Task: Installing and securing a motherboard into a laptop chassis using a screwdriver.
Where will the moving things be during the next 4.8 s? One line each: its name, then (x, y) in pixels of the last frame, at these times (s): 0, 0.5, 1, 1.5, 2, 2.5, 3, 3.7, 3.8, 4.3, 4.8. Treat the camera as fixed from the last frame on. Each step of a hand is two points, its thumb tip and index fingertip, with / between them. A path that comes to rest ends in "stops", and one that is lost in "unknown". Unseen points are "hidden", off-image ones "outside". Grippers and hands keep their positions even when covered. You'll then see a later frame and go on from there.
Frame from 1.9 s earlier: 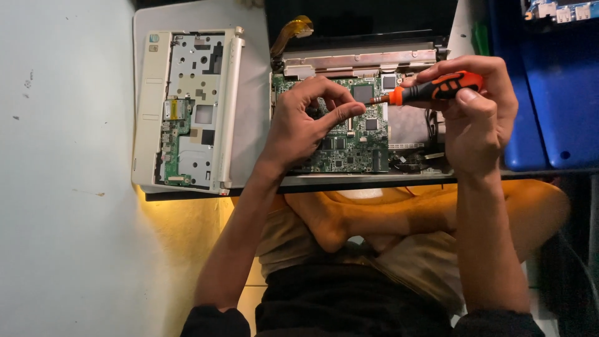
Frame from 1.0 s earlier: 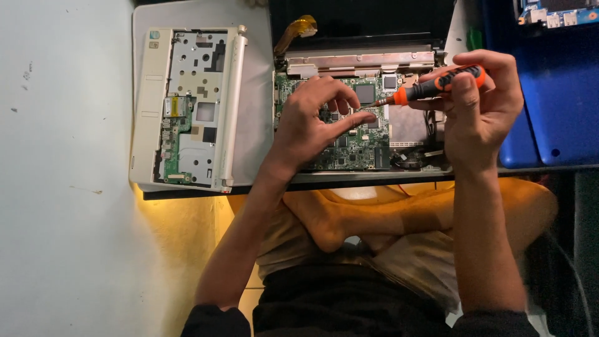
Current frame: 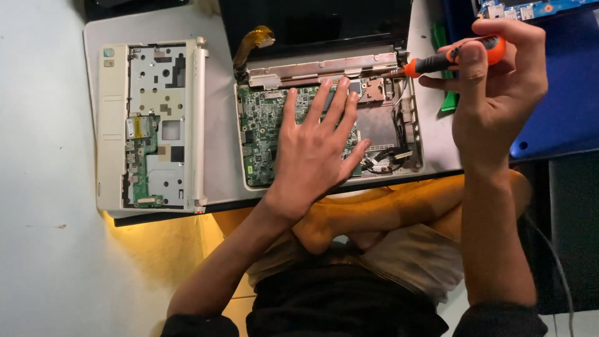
orange and black screwdriver: (442, 62) (437, 67) (432, 84) (464, 79) (407, 91) (376, 91) (385, 87) (425, 75) (423, 69) (401, 71) (395, 70)
left hand: (372, 141)/(355, 92) (378, 132)/(354, 107) (292, 162)/(263, 123) (272, 159)/(258, 142) (272, 140)/(238, 110) (280, 144)/(238, 108) (349, 144)/(343, 93) (369, 142)/(363, 86) (370, 142)/(363, 86) (368, 141)/(361, 95) (366, 140)/(360, 87)
right hand: (473, 44)/(482, 31) (474, 52)/(483, 38) (450, 77)/(471, 85) (471, 79)/(458, 56) (370, 106)/(395, 107) (343, 125)/(372, 119) (347, 120)/(379, 103) (422, 89)/(414, 63) (415, 86)/(414, 59) (393, 85)/(400, 62) (386, 87)/(394, 64)

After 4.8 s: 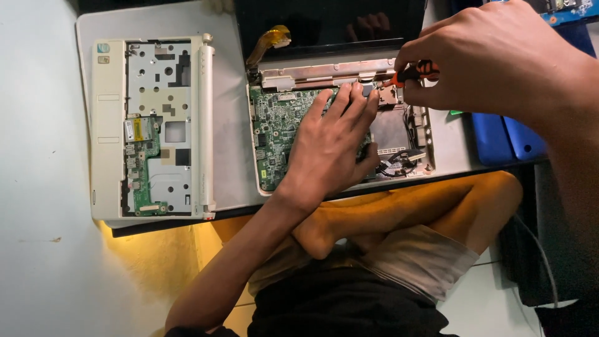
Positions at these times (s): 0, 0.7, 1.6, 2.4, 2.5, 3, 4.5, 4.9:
orange and black screwdriver: (411, 74) (427, 111) (428, 119) (432, 120) (431, 120) (428, 120) (432, 119) (448, 87)
left hand: (379, 143)/(375, 90) (374, 109)/(370, 86) (377, 118)/(377, 101) (373, 116)/(373, 105) (375, 116)/(373, 103) (377, 119)/(374, 107) (374, 122)/(371, 108) (385, 128)/(369, 74)
right hand: (402, 90)/(409, 67) (415, 123)/(414, 100) (416, 125)/(415, 107) (422, 128)/(422, 107) (422, 129)/(421, 108) (420, 128)/(416, 107) (419, 133)/(430, 102) (421, 84)/(447, 79)

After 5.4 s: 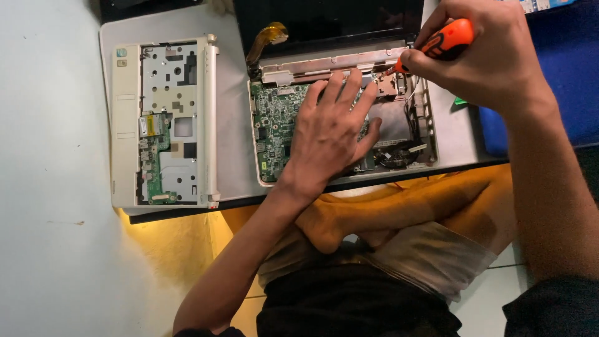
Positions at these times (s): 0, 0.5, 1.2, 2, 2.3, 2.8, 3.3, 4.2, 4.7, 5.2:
orange and black screwdriver: (429, 50) (423, 50) (389, 45) (383, 43) (404, 58) (437, 83) (437, 88) (433, 86) (418, 94) (419, 100)
left hand: (381, 118)/(371, 82) (380, 120)/(371, 86) (375, 119)/(370, 87) (376, 122)/(367, 86) (375, 121)/(366, 89) (371, 106)/(369, 80) (373, 111)/(372, 99) (364, 100)/(366, 93) (361, 85)/(363, 80) (371, 100)/(368, 88)
right hand: (404, 52)/(424, 47) (401, 55)/(416, 50) (374, 49)/(391, 38) (372, 49)/(408, 31) unknown

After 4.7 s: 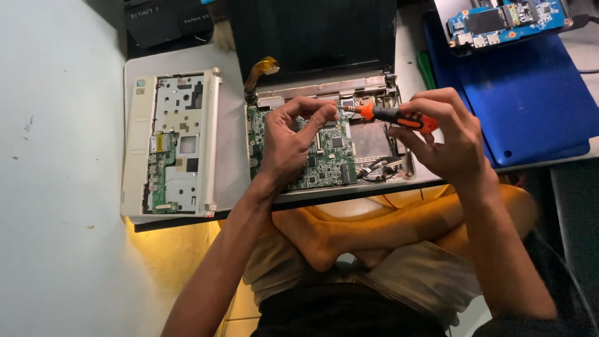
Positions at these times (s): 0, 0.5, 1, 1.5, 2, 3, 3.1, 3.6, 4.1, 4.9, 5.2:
orange and black screwdriver: (389, 115) (393, 121) (410, 80) (388, 79) (360, 69) (370, 77) (369, 75) (362, 80) (364, 70) (370, 67) (363, 85)
left hand: (338, 108)/(340, 104) (347, 120)/(345, 110) (354, 138)/(347, 105) (352, 139)/(345, 111) (353, 141)/(342, 107) (352, 142)/(342, 106) (350, 141)/(342, 107) (351, 64)/(361, 72) (369, 85)/(369, 70) (367, 90)/(365, 80) (345, 87)/(367, 77)
right hand: (392, 125)/(403, 104) (390, 122)/(393, 109) (391, 91)/(400, 77) (368, 91)/(387, 76) (353, 85)/(364, 59) (348, 64)/(398, 63) (368, 71)/(380, 50) (346, 45)/(385, 59) (361, 46)/(341, 34) (335, 74)/(370, 56) (360, 66)/(421, 84)

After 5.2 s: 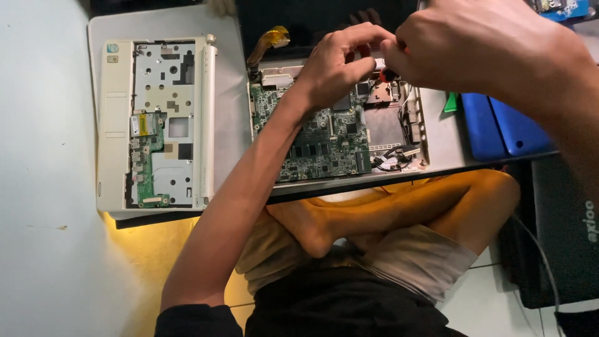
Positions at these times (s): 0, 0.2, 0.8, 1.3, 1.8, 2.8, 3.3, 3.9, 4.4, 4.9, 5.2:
orange and black screwdriver: (391, 64) (398, 55) (395, 58) (395, 57) (416, 58) (408, 82) (403, 85) (380, 76) (376, 87) (362, 102) (364, 112)
left hand: (371, 64)/(395, 54) (364, 53)/(392, 46) (361, 49)/(386, 44) (357, 48)/(382, 47) (371, 56)/(380, 62) (363, 183)/(356, 136) (336, 199)/(330, 166) (320, 187)/(321, 170) (316, 166)/(306, 134) (312, 181)/(305, 158) (303, 198)/(302, 194)
right hand: (389, 42)/(459, 66) (386, 66)/(419, 53) (397, 60)/(410, 52) (384, 74)/(421, 63) (405, 77)/(431, 61) (402, 81)/(406, 70) (398, 95)/(404, 77) (377, 80)/(367, 61) (371, 91)/(362, 69) (358, 114)/(353, 87) (357, 124)/(350, 85)

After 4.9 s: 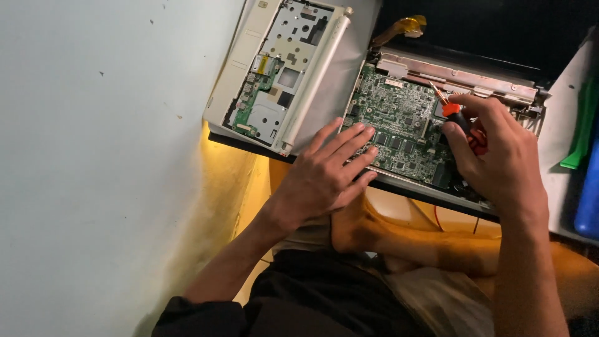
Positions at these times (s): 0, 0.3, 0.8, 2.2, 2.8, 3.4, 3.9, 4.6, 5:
orange and black screwdriver: (459, 120) (457, 130) (402, 125) (372, 114) (370, 114) (370, 113) (369, 114) (370, 113) (421, 98)
small green circuit board with yellow-labelled card: (254, 94) (254, 94) (254, 94) (228, 67) (225, 66) (249, 82) (262, 86) (262, 82) (267, 78)
left hand: (374, 173)/(377, 149) (359, 185)/(360, 180) (352, 190)/(356, 168) (223, 70)/(221, 67) (208, 73)/(218, 77) (241, 94)/(244, 78) (258, 90)/(259, 84) (255, 82)/(252, 77) (261, 76)/(261, 68)
right hand: (448, 129)/(456, 102) (443, 139)/(454, 99) (394, 134)/(386, 105) (371, 121)/(359, 99) (371, 120)/(359, 101) (371, 120)/(358, 100) (369, 122)/(357, 101) (370, 119)/(358, 99) (431, 101)/(413, 79)

